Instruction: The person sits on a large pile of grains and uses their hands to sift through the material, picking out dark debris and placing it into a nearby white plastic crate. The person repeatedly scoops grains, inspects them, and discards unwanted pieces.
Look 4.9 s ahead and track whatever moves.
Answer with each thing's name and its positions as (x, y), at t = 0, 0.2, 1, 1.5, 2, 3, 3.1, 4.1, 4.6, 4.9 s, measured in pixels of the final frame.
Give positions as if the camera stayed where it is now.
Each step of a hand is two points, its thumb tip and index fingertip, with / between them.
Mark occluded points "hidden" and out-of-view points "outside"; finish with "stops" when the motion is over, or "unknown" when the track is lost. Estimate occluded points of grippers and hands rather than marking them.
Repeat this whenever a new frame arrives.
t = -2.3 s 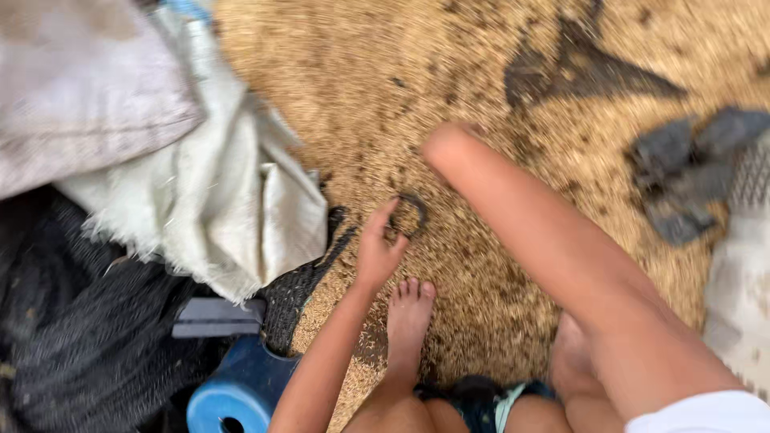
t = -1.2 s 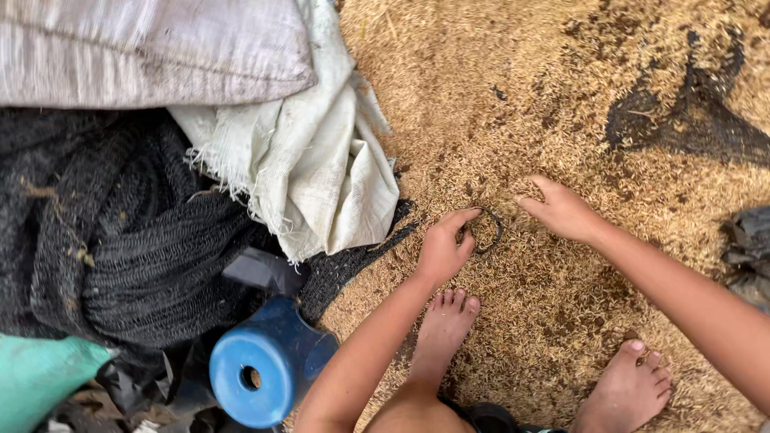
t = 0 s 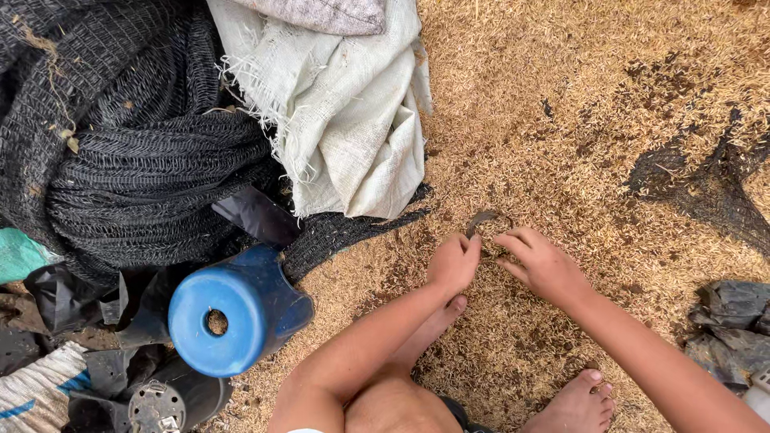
small black plastic planting bag: (487, 235) (485, 233) (484, 223) (487, 227) (492, 238) (482, 238) (482, 242) (488, 234) (480, 243) (477, 247)
left hand: (478, 239)/(470, 250) (479, 246)/(480, 264) (485, 213)/(471, 221) (478, 211)/(470, 221) (472, 217)/(472, 233) (487, 221)/(489, 212) (487, 217)/(490, 212) (493, 229)/(496, 217) (479, 228)/(483, 221) (458, 236)/(456, 239)
right hand: (499, 262)/(496, 241) (491, 250)/(489, 241) (485, 264)/(482, 226) (493, 263)/(481, 232) (504, 246)/(506, 227) (485, 255)/(488, 240) (495, 250)/(497, 238) (448, 272)/(482, 227) (458, 267)/(471, 247) (482, 233)/(488, 227)

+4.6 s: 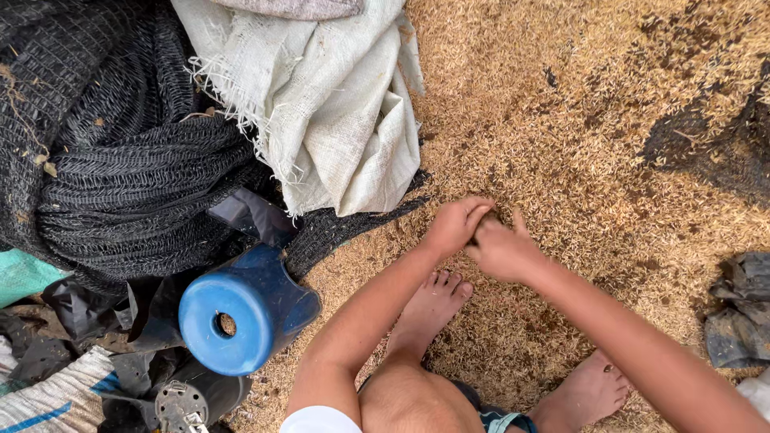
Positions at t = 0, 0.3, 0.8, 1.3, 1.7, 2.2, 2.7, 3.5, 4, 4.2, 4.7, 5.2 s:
left hand: (485, 207)/(488, 199) (463, 217)/(461, 219) (466, 226)/(463, 238) (473, 243)/(474, 257) (470, 230)/(464, 240) (469, 213)/(458, 219) (482, 213)/(481, 192) (470, 214)/(464, 208) (473, 216)/(465, 213) (474, 216)/(466, 216) (474, 226)/(462, 246) (469, 225)/(467, 238)
right hand: (464, 250)/(477, 228) (487, 213)/(495, 206) (509, 245)/(477, 227) (516, 249)/(477, 239) (500, 243)/(474, 225) (483, 251)/(471, 216) (553, 264)/(555, 218) (484, 234)/(477, 208) (486, 236)/(481, 203) (493, 239)/(481, 218) (496, 247)/(508, 209) (477, 233)/(476, 228)

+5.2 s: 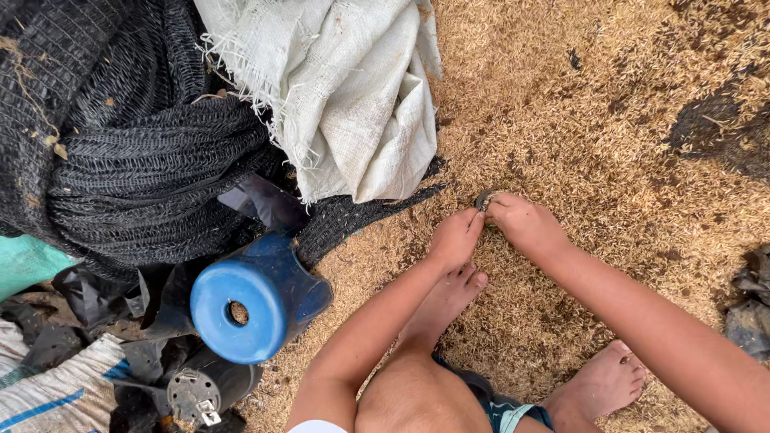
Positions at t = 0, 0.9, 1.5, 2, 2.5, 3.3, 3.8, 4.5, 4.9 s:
small black plastic planting bag: (488, 207) (490, 205) (486, 211) (491, 210) (483, 216) outside outside outside outside
left hand: (482, 214)/(479, 227) (477, 195)/(482, 182) (463, 186)/(458, 196) (478, 196)/(477, 186) (465, 199)/(472, 186) (442, 223)/(440, 204) (431, 247)/(446, 219) (431, 244)/(445, 228) (426, 228)/(427, 222)
right hand: (490, 222)/(490, 217) (509, 226)/(509, 190) (522, 208)/(514, 197) (513, 215)/(500, 189) (482, 228)/(495, 199) outside outside outside outside

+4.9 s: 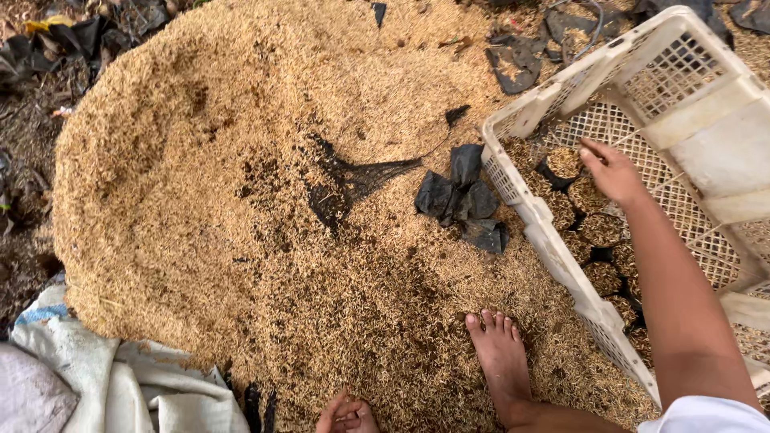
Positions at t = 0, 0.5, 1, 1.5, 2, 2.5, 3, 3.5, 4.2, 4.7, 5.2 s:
small black plastic planting bag: (485, 236) (485, 236) (500, 224) (409, 294) (337, 352) (337, 365) (313, 373) (319, 371) (321, 364) (324, 367) (318, 362)
left hand: (341, 393)/(347, 381) (362, 417)/(353, 382) (379, 409)/(370, 380) (385, 377)/(379, 356) (368, 362)/(340, 349) (339, 363)/(335, 354) (312, 387)/(302, 372) (314, 387)/(306, 368) (319, 382)/(311, 360) (321, 389)/(311, 365) (319, 378)/(310, 357)
right hand: (577, 152)/(582, 140) (546, 149)/(547, 143) (525, 214)/(524, 213) (433, 271)/(441, 263) (377, 336)/(379, 330) (393, 337)/(400, 319) (378, 348)/(347, 314) (451, 318)/(426, 355) (419, 348)/(399, 302) (430, 300)/(409, 327) (420, 346)/(385, 325)

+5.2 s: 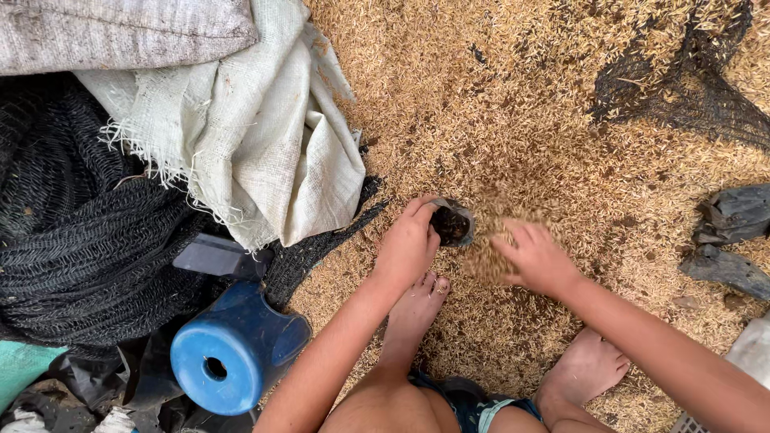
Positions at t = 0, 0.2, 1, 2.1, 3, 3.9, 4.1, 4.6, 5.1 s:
small black plastic planting bag: (451, 223) (458, 223) (463, 233) (456, 220) (457, 227) stops
left hand: (430, 231)/(438, 207) (437, 235)/(445, 208) (463, 243)/(464, 217) (448, 237)/(443, 203) (462, 245)/(454, 216) (467, 220)/(458, 194) (474, 228)/(468, 200) (459, 223)/(454, 209) (449, 241)/(436, 258)
right hand: (501, 278)/(491, 234) (518, 288)/(496, 263) (467, 249)/(462, 214) (513, 285)/(508, 243) (468, 250)/(456, 228) (472, 261)/(480, 261) (530, 217)/(528, 210) (535, 233)/(530, 222) (489, 260)/(488, 231)

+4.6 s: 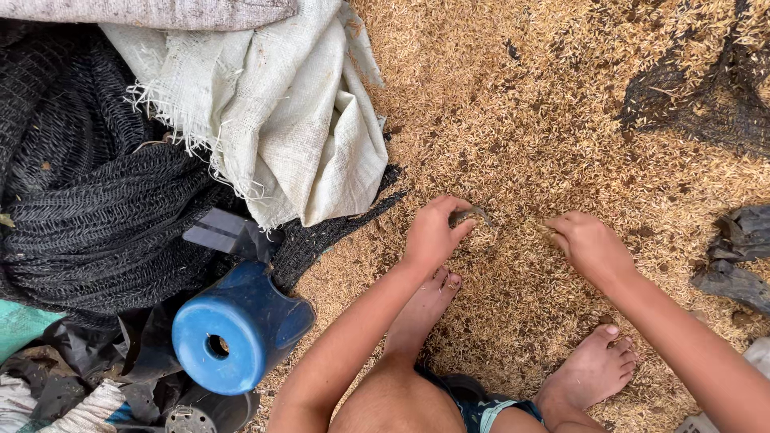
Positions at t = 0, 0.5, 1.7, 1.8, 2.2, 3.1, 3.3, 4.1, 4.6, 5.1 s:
left hand: (474, 221)/(469, 206) (460, 238)/(445, 255) (460, 225)/(445, 230) (464, 221)/(449, 223) (456, 215)/(451, 221) (465, 215)/(465, 199) (463, 217)/(460, 207) (463, 224)/(454, 230) (467, 245)/(463, 247) (465, 223)/(459, 210)
right hand: (546, 238)/(541, 226) (501, 260)/(503, 231) (495, 275)/(474, 238) (490, 275)/(474, 233) (484, 252)/(463, 224) (500, 231)/(509, 212) (494, 241)/(500, 220) (477, 264)/(472, 221) (483, 278)/(479, 251) (491, 266)/(505, 234)

